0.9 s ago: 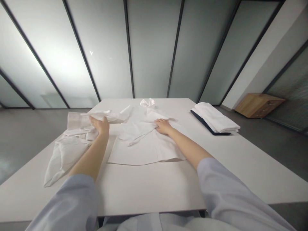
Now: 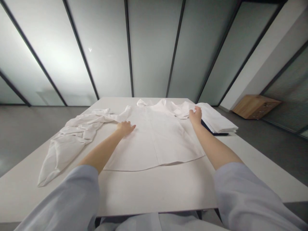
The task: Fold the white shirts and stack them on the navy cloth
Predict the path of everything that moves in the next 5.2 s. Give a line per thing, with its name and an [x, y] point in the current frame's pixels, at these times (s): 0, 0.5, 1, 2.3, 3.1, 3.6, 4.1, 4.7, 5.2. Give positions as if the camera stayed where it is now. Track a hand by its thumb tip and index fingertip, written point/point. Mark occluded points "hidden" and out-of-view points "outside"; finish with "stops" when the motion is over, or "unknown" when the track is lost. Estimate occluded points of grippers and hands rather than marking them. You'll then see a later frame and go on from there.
white button-up shirt: [153, 132] [151, 134] [151, 147] stops
left hand: [135, 126]/[130, 126] [139, 129]/[135, 124] [140, 128]/[137, 125] [141, 128]/[139, 125] [142, 128]/[139, 125] [140, 122]/[141, 122] [144, 124]/[144, 123] [142, 121]/[148, 119] [148, 126]/[146, 125]
right hand: [192, 110]/[194, 107] [166, 129]/[166, 125] [165, 126]/[164, 124] [168, 122]/[169, 121] [185, 118]/[185, 119] [159, 115]/[155, 117] [164, 124]/[163, 127] [151, 132]/[149, 124] [151, 119]/[153, 126]

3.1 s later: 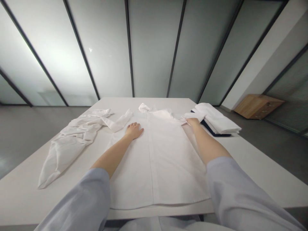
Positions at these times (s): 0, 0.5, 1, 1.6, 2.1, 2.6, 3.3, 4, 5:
left hand: [142, 129]/[140, 126] [141, 123]/[142, 122] [144, 125]/[144, 123] [142, 122]/[149, 120] [149, 127]/[147, 126] [135, 118]/[141, 126] [128, 131]/[131, 133] [137, 133]/[140, 125] [132, 135]/[130, 138]
right hand: [186, 119]/[186, 119] [160, 115]/[156, 117] [165, 125]/[163, 127] [151, 133]/[150, 125] [151, 119]/[154, 126] [149, 130]/[146, 127] [177, 120]/[177, 118] [176, 122]/[175, 119] [172, 125]/[169, 123]

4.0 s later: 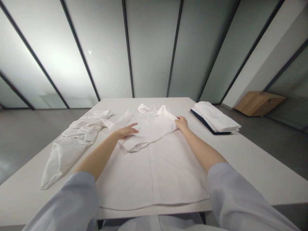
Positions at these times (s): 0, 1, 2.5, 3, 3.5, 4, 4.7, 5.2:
white button-up shirt: [151, 146] [151, 148] [155, 147] [155, 156] [154, 154] [154, 154] [155, 152] [154, 146]
left hand: [137, 134]/[139, 125] [132, 136]/[130, 139] [138, 135]/[136, 130] [137, 130]/[134, 129] [137, 128]/[137, 126] [138, 130]/[140, 126] [141, 129]/[139, 125] [138, 126]/[137, 126]
right hand: [176, 121]/[174, 119] [172, 125]/[169, 123] [169, 129]/[170, 126] [168, 131]/[168, 129] [169, 120]/[169, 120] unknown

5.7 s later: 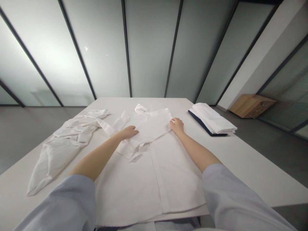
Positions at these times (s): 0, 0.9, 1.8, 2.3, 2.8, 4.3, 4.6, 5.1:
white button-up shirt: [151, 148] [150, 148] [150, 154] [151, 158] [152, 162] [152, 162] [151, 161] [151, 153]
right hand: [171, 121]/[171, 120] [170, 124]/[170, 119] [160, 130]/[166, 130] [159, 126]/[160, 122] [162, 123]/[161, 121] [157, 127]/[160, 126] [153, 130]/[156, 127] [147, 132]/[151, 128]

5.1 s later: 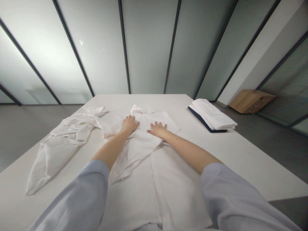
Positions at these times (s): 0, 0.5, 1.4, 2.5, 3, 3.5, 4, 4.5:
white button-up shirt: [151, 150] [150, 143] [149, 142] [149, 142] [144, 142] [148, 143] stops
left hand: [139, 122]/[135, 120] [143, 127]/[136, 122] [116, 119]/[115, 115] [133, 126]/[133, 122] [133, 131]/[138, 128] [134, 130]/[137, 125] [133, 129]/[132, 125] [131, 129]/[133, 122]
right hand: [146, 129]/[150, 125] [150, 125]/[154, 121] [156, 129]/[156, 125] [152, 125]/[153, 123] [134, 120]/[132, 120] [164, 110]/[162, 110] [151, 127]/[150, 125] [174, 114]/[175, 113]

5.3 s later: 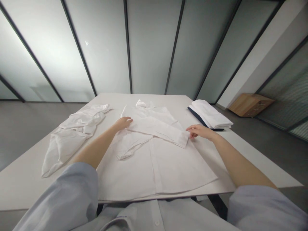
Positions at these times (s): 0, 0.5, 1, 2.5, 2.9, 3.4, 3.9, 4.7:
white button-up shirt: [150, 139] [149, 133] [148, 133] [150, 134] [149, 134] [149, 133] [149, 133] [149, 147]
left hand: [131, 121]/[131, 120] [134, 120]/[130, 118] [135, 119]/[131, 119] [137, 126]/[135, 121] [137, 126]/[136, 121] [136, 125]/[134, 121] [137, 126]/[134, 121] [140, 125]/[137, 120]
right hand: [186, 132]/[185, 132] [164, 128]/[165, 124] [169, 128]/[169, 128] [169, 127]/[170, 128] [169, 127]/[170, 128] [169, 127]/[170, 128] [166, 127]/[165, 122] [157, 123]/[158, 120]

